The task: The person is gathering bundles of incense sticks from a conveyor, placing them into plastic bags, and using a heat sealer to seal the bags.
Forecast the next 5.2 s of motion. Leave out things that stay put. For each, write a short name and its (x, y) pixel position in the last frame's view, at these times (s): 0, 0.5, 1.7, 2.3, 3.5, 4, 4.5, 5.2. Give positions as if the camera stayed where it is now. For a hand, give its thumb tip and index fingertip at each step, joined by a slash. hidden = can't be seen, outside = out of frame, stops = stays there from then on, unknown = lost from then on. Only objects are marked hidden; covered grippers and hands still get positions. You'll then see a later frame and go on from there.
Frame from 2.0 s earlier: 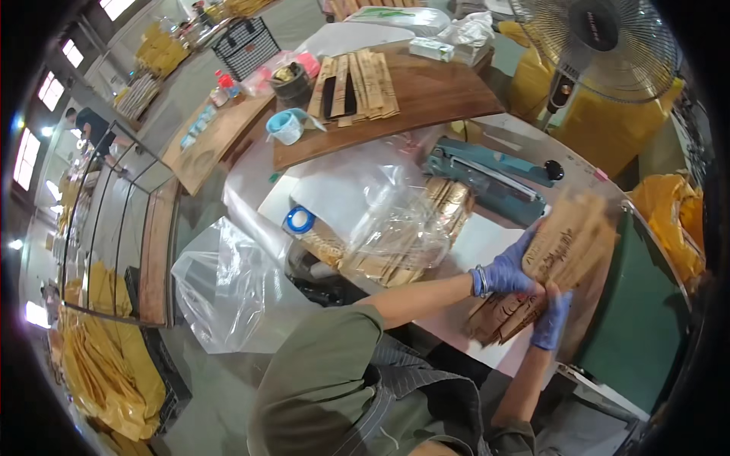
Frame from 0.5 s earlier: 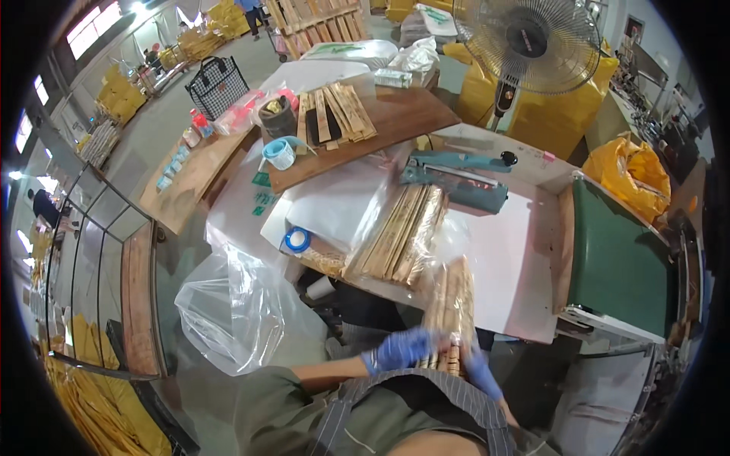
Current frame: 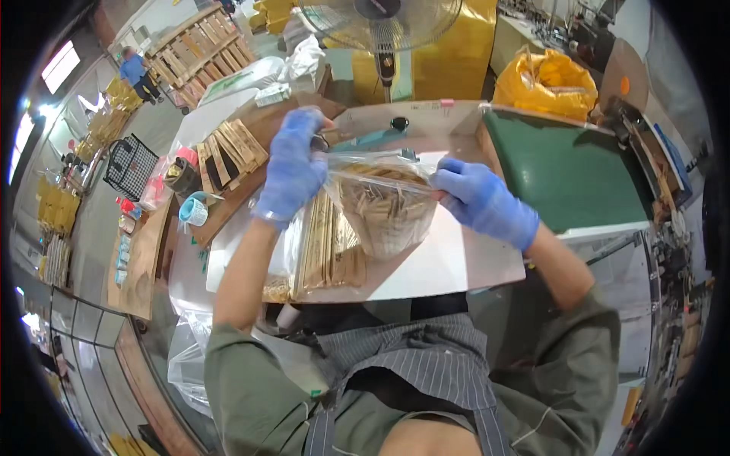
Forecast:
bundle of brown paper incense packets: (386, 207) (397, 203) (350, 263) (225, 273) hidden hidden hidden hidden
clear plastic bag: (382, 199) (387, 183) (348, 248) (225, 244) hidden hidden hidden hidden
bagged bundle of incense packets: (328, 245) (328, 245) hidden (262, 354) hidden hidden hidden hidden
left hand: (323, 160)/(338, 142) (408, 203)/(389, 174) (319, 265)/(336, 256) (197, 325)/(195, 311) (210, 396)/(222, 398) (307, 245)/(310, 219) (285, 232)/(283, 216) (459, 209)/(470, 197)
right hand: (442, 194)/(444, 186) (391, 134)/(396, 129) (359, 258)/(382, 240) (272, 332)/(263, 273) (285, 399)/(279, 390) (631, 207)/(640, 208) (640, 202)/(642, 204) (610, 173)/(615, 182)

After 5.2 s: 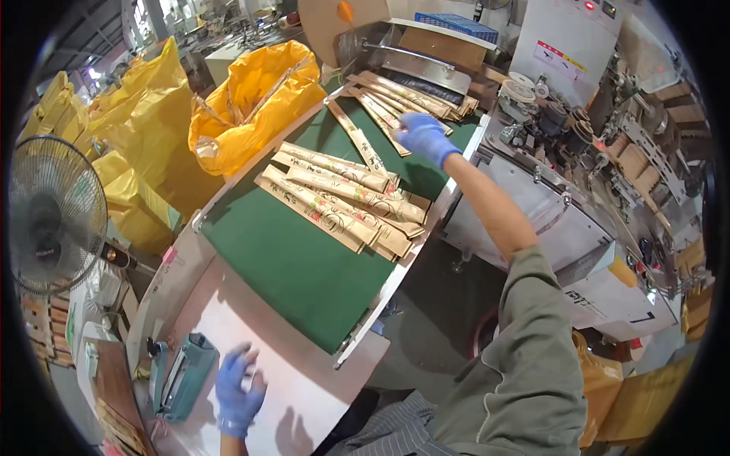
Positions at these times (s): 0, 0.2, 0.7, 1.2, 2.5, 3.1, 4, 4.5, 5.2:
bundle of brown paper incense packets: (342, 199) (342, 199) (342, 199) (342, 199) (275, 279) (276, 314) (277, 321) (265, 327) (231, 393)
small bunch of brown paper incense packets: (405, 100) (405, 100) (405, 100) (405, 100) (372, 121) (333, 167) (309, 223) hidden hidden
left hand: (260, 382)/(255, 363) (315, 308)/(313, 282) (305, 345)/(302, 323) (279, 325)/(266, 303) (272, 362)/(252, 348) (249, 346)/(236, 340) (247, 331)/(225, 327) (245, 332)/(235, 328) (276, 449)/(229, 413)
right hand: (390, 136)/(407, 134) (345, 155)/(353, 149) (342, 128)/(347, 124) (379, 176)/(384, 173) (367, 148)/(362, 126) (323, 201)/(314, 171) (287, 218)/(304, 205) (244, 325)/(255, 306) outside/(229, 396)

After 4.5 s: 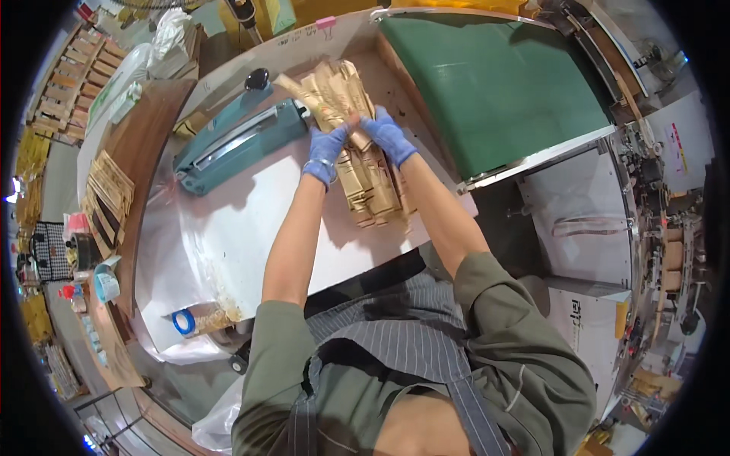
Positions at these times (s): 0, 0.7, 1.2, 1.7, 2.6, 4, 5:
bundle of brown paper incense packets: (354, 142) (305, 177) (300, 236) (329, 236) (303, 217) (272, 216) (255, 224)
left hand: (353, 127)/(332, 124) (339, 251)/(302, 188) (253, 182)/(313, 169) (294, 222)/(315, 197) (287, 212)/(258, 191) (348, 265)/(338, 250) (299, 223)/(259, 192)
right hand: (355, 121)/(370, 115) (343, 246)/(339, 160) (360, 300)/(327, 165) (348, 257)/(337, 191) (328, 202)/(322, 194) (372, 269)/(347, 232) (379, 212)/(376, 207)

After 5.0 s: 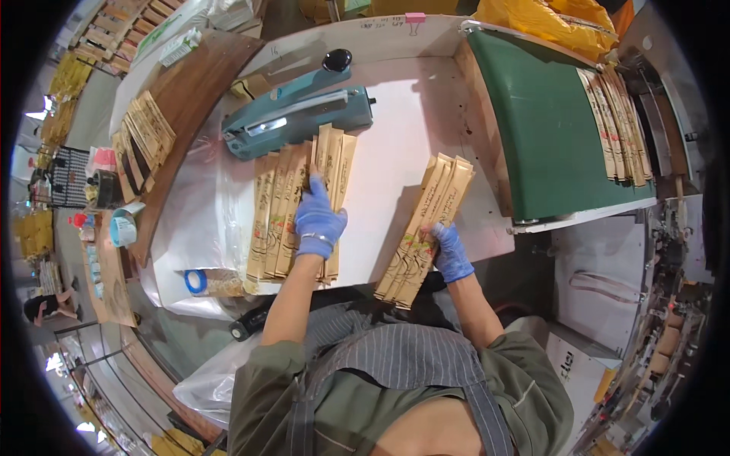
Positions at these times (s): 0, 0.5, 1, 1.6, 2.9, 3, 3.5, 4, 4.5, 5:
bundle of brown paper incense packets: (299, 205) (294, 210) (294, 210) (331, 215) (313, 215) (310, 212) (292, 206) (321, 206) (318, 196) (311, 197)
left hand: (343, 213)/(309, 173) (316, 270)/(309, 257) (311, 290)/(302, 255) (315, 244)/(307, 211) (321, 210)/(265, 190) (305, 211)/(257, 196) (278, 207)/(250, 187) (294, 198)/(259, 189) (315, 231)/(302, 189) (319, 260)/(291, 206)
right hand: (428, 225)/(425, 218) (415, 227)/(412, 218) (407, 234)/(405, 219) (312, 225)/(320, 216) (334, 187)/(331, 187) (337, 183)/(339, 181) (495, 265)/(493, 262) (400, 231)/(414, 218) (322, 219)/(322, 191) (312, 252)/(307, 183)

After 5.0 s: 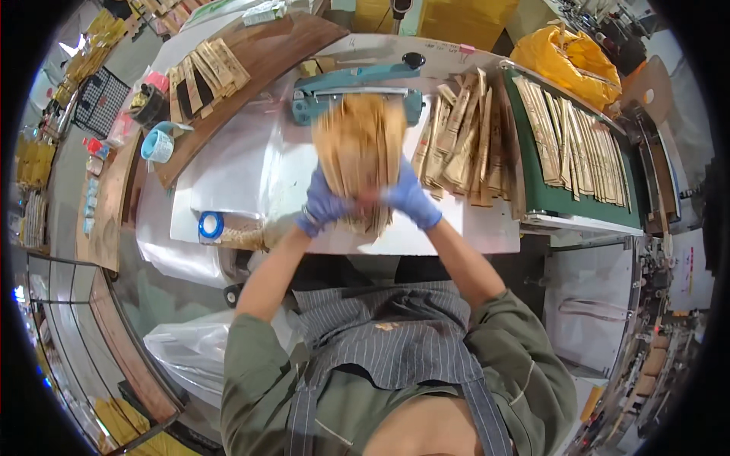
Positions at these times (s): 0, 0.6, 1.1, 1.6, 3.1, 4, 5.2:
bundle of brown paper incense packets: (360, 160) (357, 175) (341, 176) (343, 177) (327, 192) (338, 181) (327, 162)
bundle of brown paper incense packets: (468, 137) (468, 137) (468, 137) (468, 137) (468, 137) (468, 137) (448, 142)
left hand: (371, 200)/(356, 150) (343, 138)/(358, 149) (323, 164)/(314, 152) (340, 185)/(324, 170) (227, 69)/(215, 71) (325, 167)/(284, 165) (450, 124)/(441, 120)
right hand: (364, 193)/(369, 140) (358, 130)/(347, 142) (366, 153)/(350, 160) (374, 149)/(359, 158) (527, 286)/(527, 288) (363, 166)/(382, 157) (462, 121)/(453, 123)

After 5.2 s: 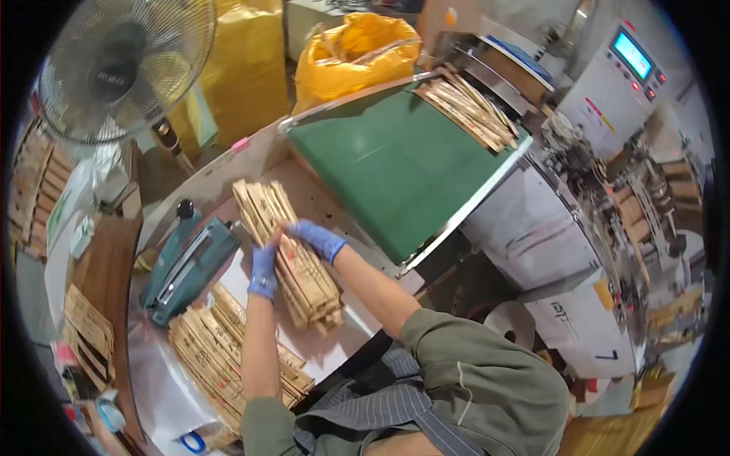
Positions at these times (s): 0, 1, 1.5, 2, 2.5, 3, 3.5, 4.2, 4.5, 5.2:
teal heat sealer: (188, 268) (188, 268) (188, 268) (188, 268) (188, 268) (188, 268) (188, 268) (188, 268) (188, 268) (172, 268)
bundle of brown paper incense packets: (287, 253) (332, 379) (305, 410) (304, 409) (294, 416) (298, 405) (319, 421) (316, 362) (287, 367) (249, 295)
clear plastic bag: hidden hidden (172, 383) (170, 388) (169, 394) (181, 392) (215, 399) (315, 358) (280, 377) (237, 289)
left hand: (278, 231)/(272, 226) (277, 355)/(300, 333) (180, 391)/(177, 393) (196, 411)/(200, 412) (210, 395)/(220, 399) (208, 415)/(205, 411) (263, 423)/(253, 408) (230, 347)/(226, 333) (234, 343)/(236, 340) (205, 283)/(213, 278)
right hand: (284, 222)/(282, 225) (266, 344)/(244, 336) (232, 382)/(233, 382) (228, 387)/(233, 386) (218, 405)/(225, 405) (229, 380)/(230, 375) (240, 399)/(227, 389) (375, 340)/(371, 337) (299, 356)/(298, 342) (174, 203)/(173, 197)

